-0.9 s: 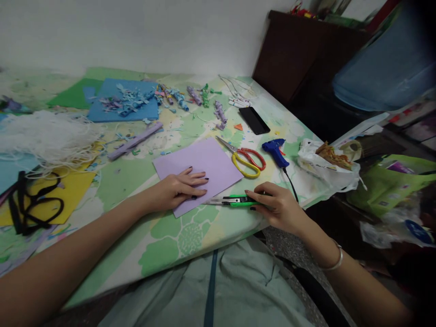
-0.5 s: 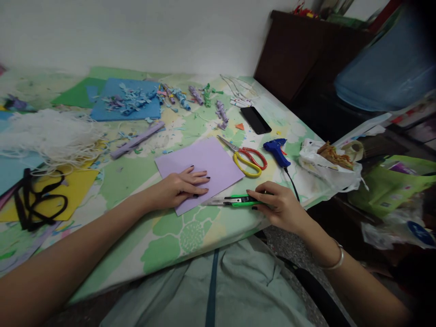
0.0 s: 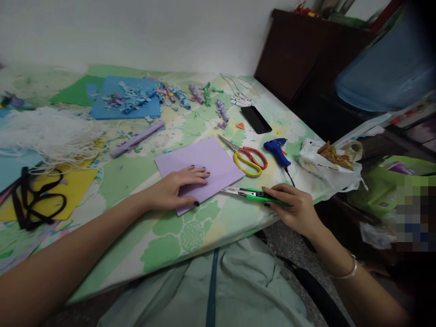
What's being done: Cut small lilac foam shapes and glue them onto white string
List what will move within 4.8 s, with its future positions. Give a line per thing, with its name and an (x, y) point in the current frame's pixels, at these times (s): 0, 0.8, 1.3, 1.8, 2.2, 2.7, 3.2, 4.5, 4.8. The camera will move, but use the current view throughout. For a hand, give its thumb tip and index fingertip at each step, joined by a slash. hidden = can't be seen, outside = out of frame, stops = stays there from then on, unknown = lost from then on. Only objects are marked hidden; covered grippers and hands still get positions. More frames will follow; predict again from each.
green utility knife: (255, 195) (266, 188) (236, 201) (237, 201) (236, 200) (234, 200) (236, 203) (233, 203) (231, 204)
thin lilac foam strip: hidden (206, 194) (187, 228) (206, 203) hidden hidden hidden hidden hidden
left hand: (199, 200)/(210, 184) (193, 193)/(193, 202) (196, 192)/(196, 193) (195, 199)/(208, 199) (191, 199)/(207, 199) (182, 198)/(204, 198) (182, 200)/(203, 199) (184, 196)/(204, 200) (184, 196)/(204, 199)
right hand: (271, 200)/(261, 190) (278, 195)/(274, 185) (250, 204)/(239, 195) (251, 204)/(239, 195) (250, 203)/(238, 194) (251, 204)/(238, 195) (251, 205)/(240, 197) (249, 205)/(235, 198) (248, 205)/(234, 197)

